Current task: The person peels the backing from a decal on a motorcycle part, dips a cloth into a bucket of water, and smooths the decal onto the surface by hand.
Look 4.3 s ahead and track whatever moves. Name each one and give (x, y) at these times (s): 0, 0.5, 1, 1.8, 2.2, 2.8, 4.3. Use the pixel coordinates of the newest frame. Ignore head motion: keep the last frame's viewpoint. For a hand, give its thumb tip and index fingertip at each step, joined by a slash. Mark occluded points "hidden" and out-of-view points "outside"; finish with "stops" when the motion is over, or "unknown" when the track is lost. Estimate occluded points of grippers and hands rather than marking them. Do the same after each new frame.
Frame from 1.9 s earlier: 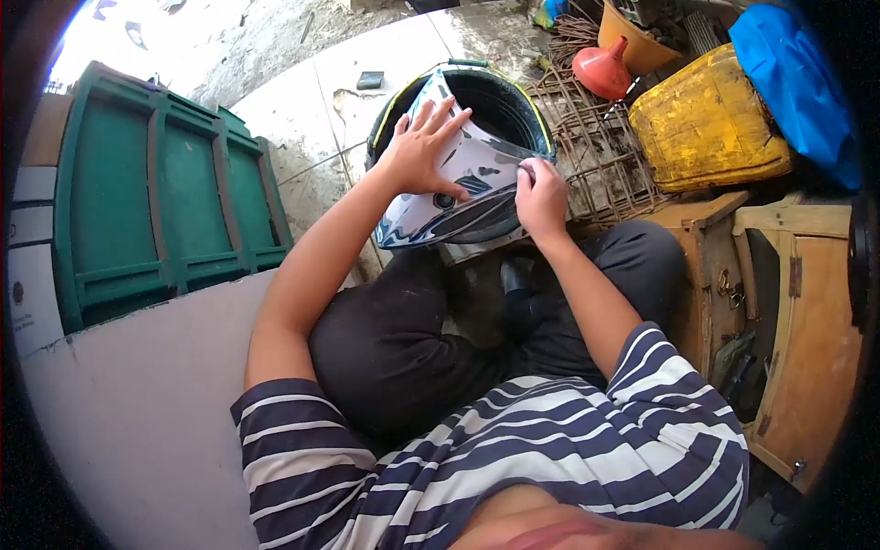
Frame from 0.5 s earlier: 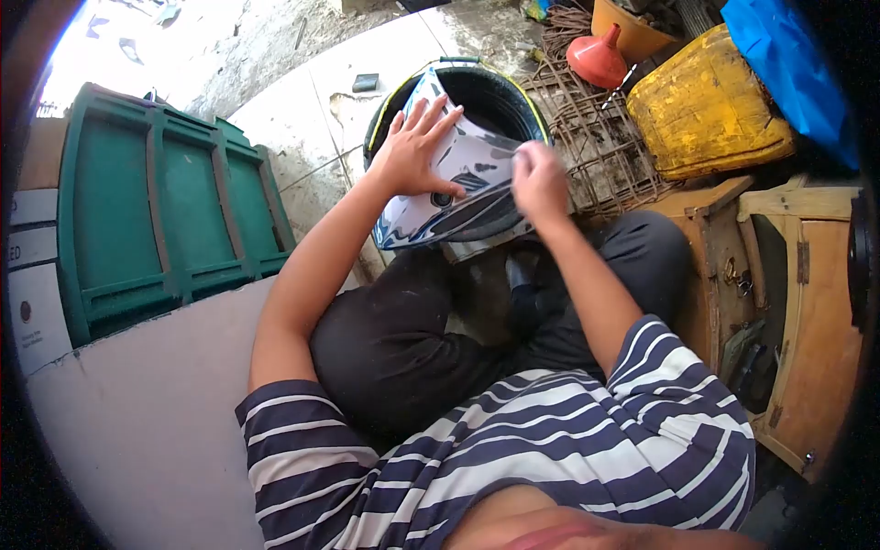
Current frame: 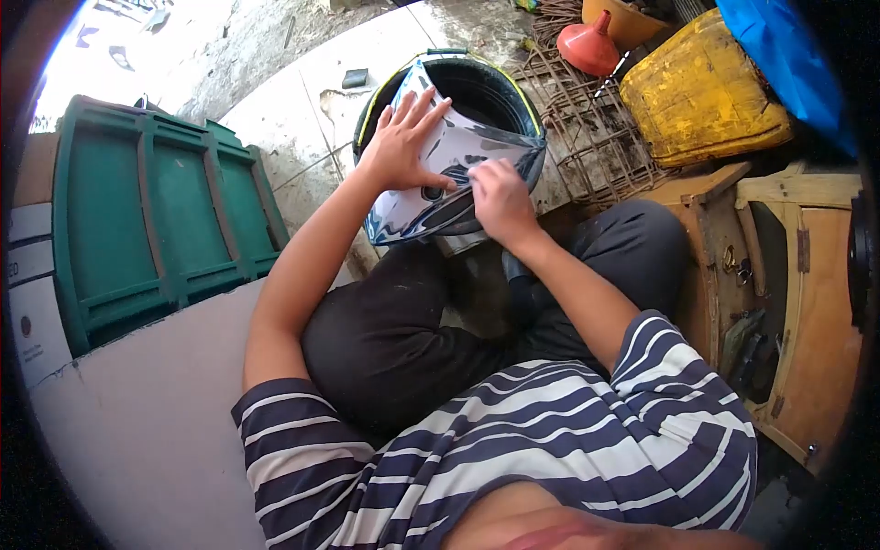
white and blue motorcycle fairing panel: (439, 172) (436, 170) (434, 169) (436, 169) (438, 169) (437, 169) (397, 150)
small reddish cloth: (476, 172) (492, 155) (513, 152) hidden hidden hidden (493, 138)
left hand: (450, 188)/(446, 100) (450, 186)/(448, 101) (451, 180)/(452, 98) (451, 182)/(452, 98) (450, 184)/(451, 98) (451, 182)/(453, 97) (396, 136)/(377, 98)
right hand: (477, 176)/(473, 174) (490, 154)/(489, 155) (510, 142)/(508, 143) (500, 150)/(497, 147) (493, 158)/(491, 158) (498, 141)/(496, 140) (497, 126)/(498, 124)

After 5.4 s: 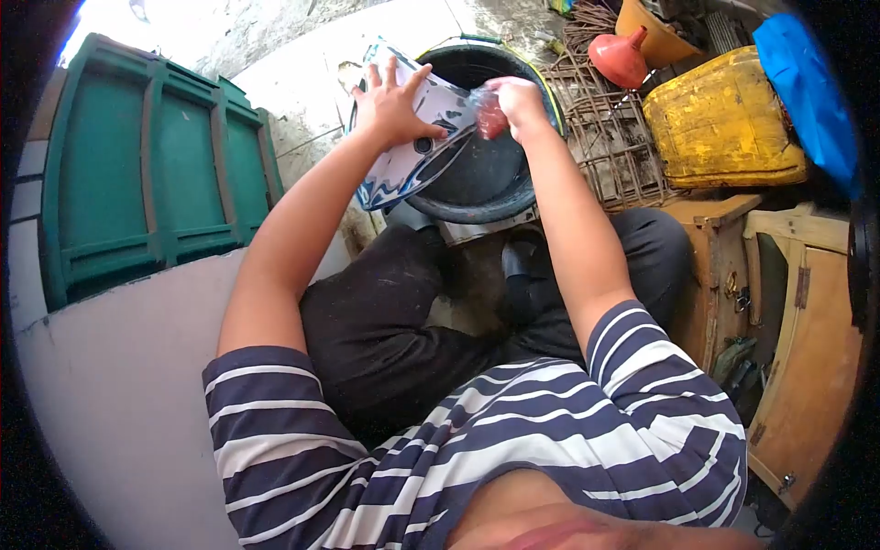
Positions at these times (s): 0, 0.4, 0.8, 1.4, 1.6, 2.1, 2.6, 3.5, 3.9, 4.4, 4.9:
small reddish cloth: (490, 115) (504, 164) (500, 149) (503, 162) (484, 128) (496, 132) (492, 136) (494, 120) (496, 115) (497, 121) (499, 125)
right hand: (496, 90)/(483, 86) (491, 137)/(485, 137) (506, 133)/(500, 131) (491, 138)/(486, 137) (495, 116)/(491, 107) (507, 116)/(501, 111) (505, 121)/(505, 113) (510, 111)/(506, 97) (509, 106)/(504, 92) (509, 113)/(503, 104) (511, 117)/(504, 112)

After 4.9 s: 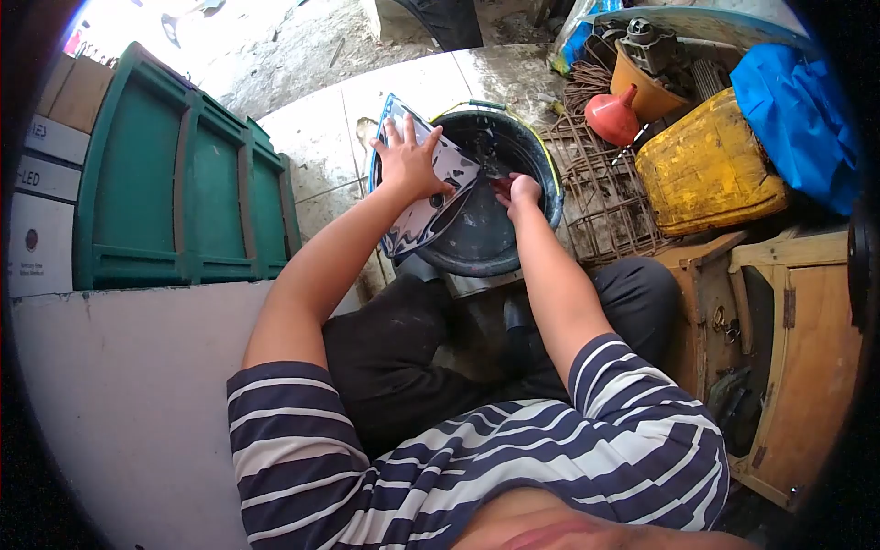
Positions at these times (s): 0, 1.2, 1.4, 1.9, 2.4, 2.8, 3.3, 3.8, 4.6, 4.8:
small reddish cloth: (503, 186) (497, 178) (496, 177) (486, 175) (504, 187) (492, 179) (496, 172) (489, 174) (499, 183) (503, 184)
right hand: (514, 177)/(507, 173) (507, 192)/(508, 191) (506, 170)/(498, 165) (497, 168)/(488, 163) (498, 195)/(497, 193) (510, 180)/(508, 176) (515, 172)/(512, 163) (504, 174)/(497, 168) (515, 179)/(509, 175) (509, 172)/(502, 173)

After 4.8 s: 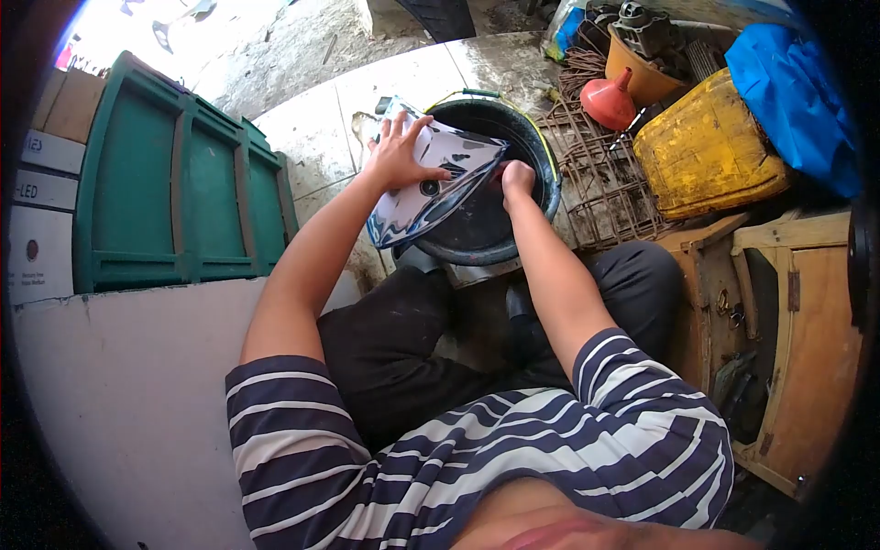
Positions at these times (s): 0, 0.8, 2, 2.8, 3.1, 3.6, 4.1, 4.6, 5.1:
white and blue motorcycle fairing panel: (426, 170) (461, 176) (468, 196) stops
small reddish cloth: (500, 172) (535, 188) (564, 169) (564, 169) hidden hidden hidden hidden hidden
left hand: (446, 178)/(429, 118) (474, 174)/(468, 107) (482, 192)/(495, 146) (480, 190)/(490, 145) (481, 189)/(491, 143) (487, 192)/(507, 157) (483, 227)/(505, 169) unknown
right hand: (506, 160)/(499, 162) (550, 150)/(536, 150) (566, 168)/(567, 145) (568, 166)/(566, 150) (561, 167)/(558, 150) (561, 168)/(556, 151) (558, 169)/(554, 154) (547, 169)/(541, 152) (554, 162)/(551, 147)

